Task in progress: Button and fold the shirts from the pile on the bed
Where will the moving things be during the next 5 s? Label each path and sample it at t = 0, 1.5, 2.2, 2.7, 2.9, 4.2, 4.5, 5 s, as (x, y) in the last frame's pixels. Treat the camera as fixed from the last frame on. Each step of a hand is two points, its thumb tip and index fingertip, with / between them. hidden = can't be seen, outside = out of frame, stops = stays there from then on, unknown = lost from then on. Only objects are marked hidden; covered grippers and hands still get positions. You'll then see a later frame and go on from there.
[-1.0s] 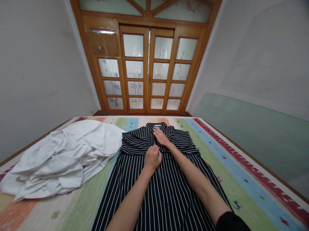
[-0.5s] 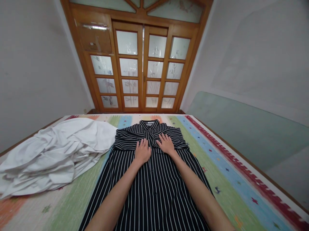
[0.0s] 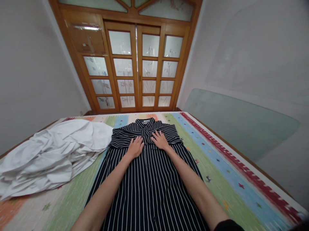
black shirt with white stripes: (147, 168) (147, 173) (148, 177) (146, 178) (147, 182) stops
left hand: (143, 143)/(143, 138) (106, 166)/(105, 160) (99, 185)/(95, 193) (87, 220)/(89, 193) outside/(94, 207) outside outside outside/(88, 223)
right hand: (152, 138)/(154, 133) (186, 162)/(188, 154) (197, 174)/(199, 162) (207, 200)/(200, 190) (209, 214)/(198, 198) outside outside (228, 221)/(204, 202)

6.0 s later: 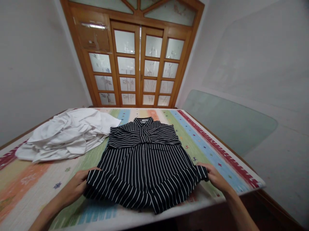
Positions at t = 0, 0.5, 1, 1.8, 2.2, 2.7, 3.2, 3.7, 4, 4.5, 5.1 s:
black shirt with white stripes: (145, 162) (145, 148) (143, 147) (142, 146) (142, 145) stops
left hand: (93, 179)/(101, 176) (103, 124)/(105, 127) (113, 134)/(111, 131) (116, 129)/(116, 127) (113, 128)/(113, 129) (113, 126)/(112, 126) (120, 127)/(117, 129) (119, 126)/(118, 126) (119, 126)/(118, 128) (122, 126)/(120, 127) (122, 123)/(118, 127)
right hand: (197, 170)/(197, 176) (183, 125)/(181, 127) (172, 135)/(173, 129) (169, 131)/(168, 128) (174, 129)/(171, 128) (172, 129)/(173, 130) (166, 130)/(168, 131) (169, 135)/(169, 133) (169, 130)/(171, 130) (164, 127)/(165, 128) (165, 122)/(167, 126)

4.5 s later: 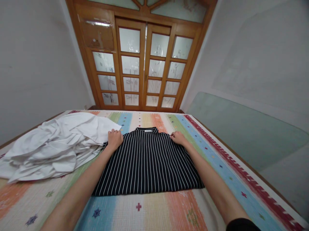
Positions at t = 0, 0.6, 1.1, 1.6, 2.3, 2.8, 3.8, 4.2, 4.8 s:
black shirt with white stripes: (145, 161) (145, 161) (144, 159) (147, 163) (147, 163) (148, 168) (158, 167) (147, 163) (142, 162)
left hand: (122, 134)/(120, 134) (121, 131)/(117, 135) (122, 134)/(123, 132) (145, 160)/(142, 149) (125, 158)/(118, 150) (176, 200)/(176, 179) (147, 170)/(150, 174) unknown
right hand: (170, 136)/(172, 137) (172, 130)/(174, 135) (171, 130)/(172, 131) (168, 152)/(168, 144) (183, 155)/(183, 148) (148, 142)/(149, 133) (174, 147)/(176, 138) (175, 158)/(175, 141) (165, 148)/(168, 135)

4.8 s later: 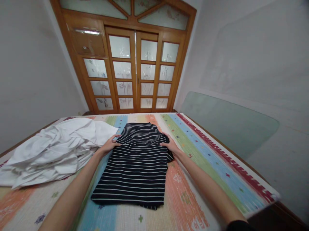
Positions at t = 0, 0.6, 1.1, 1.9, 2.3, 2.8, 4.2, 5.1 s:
black shirt with white stripes: (140, 157) (140, 159) (142, 159) (141, 164) (141, 166) (143, 163) hidden (186, 134)
left hand: (123, 145)/(121, 136) (121, 147)/(122, 142) (120, 142)/(118, 144) (121, 143)/(117, 144) (126, 147)/(126, 142) (133, 150)/(132, 142) (136, 174)/(139, 168) (134, 175)/(137, 166)
right hand: (160, 144)/(161, 132) (162, 146)/(160, 138) (166, 139)/(166, 137) (161, 144)/(161, 141) (152, 153)/(150, 144) (147, 194)/(138, 179) unknown

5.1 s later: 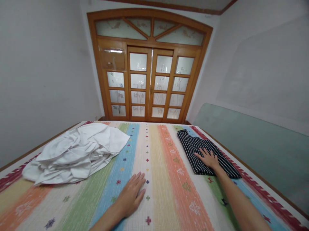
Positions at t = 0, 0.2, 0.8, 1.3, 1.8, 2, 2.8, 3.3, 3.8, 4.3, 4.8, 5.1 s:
black shirt with white stripes: (206, 153) (206, 153) (217, 165) stops
white shirt: (90, 143) (90, 143) (90, 143) (89, 143) (98, 139) (120, 150) (150, 155) (154, 160) (155, 165) (162, 161) (161, 165) (160, 166)
left hand: (143, 191)/(147, 181) (144, 191)/(147, 181) (113, 155)/(114, 149) (75, 138)/(73, 144) (131, 119)/(133, 127) (160, 154)/(163, 149) (129, 164)/(136, 153) (144, 150)/(142, 157) (135, 156)/(138, 151) (134, 153)/(135, 151) (135, 149)/(133, 149) (139, 162)/(140, 149)
right hand: (195, 155)/(198, 149) (196, 156)/(197, 149) (193, 163)/(191, 157) (193, 164)/(193, 157) (161, 157)/(161, 142) (150, 157)/(150, 145) (191, 146)/(196, 140) (146, 168)/(148, 153) (175, 144)/(178, 139) (199, 143)/(200, 135) (203, 142)/(202, 137) (202, 154)/(199, 145)

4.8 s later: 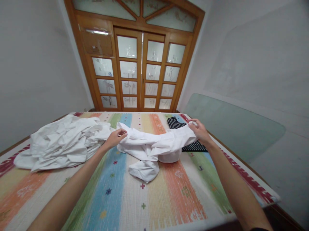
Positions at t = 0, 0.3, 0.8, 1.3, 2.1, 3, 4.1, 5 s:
white shirt: (152, 146) (151, 147) (150, 148) (150, 139) (148, 146) (145, 155) (138, 183) (140, 138)
left hand: (128, 134)/(126, 134) (133, 146)/(133, 135) (127, 131)/(128, 131) (114, 120)/(117, 115) (111, 139)/(115, 131) (109, 148)/(103, 156) unknown
right hand: (187, 124)/(186, 121) (185, 133)/(184, 127) (185, 143)/(183, 133) (182, 125)/(181, 122) (181, 138)/(178, 134) (169, 186)/(160, 185) (122, 161)/(120, 163) (179, 117)/(179, 119)

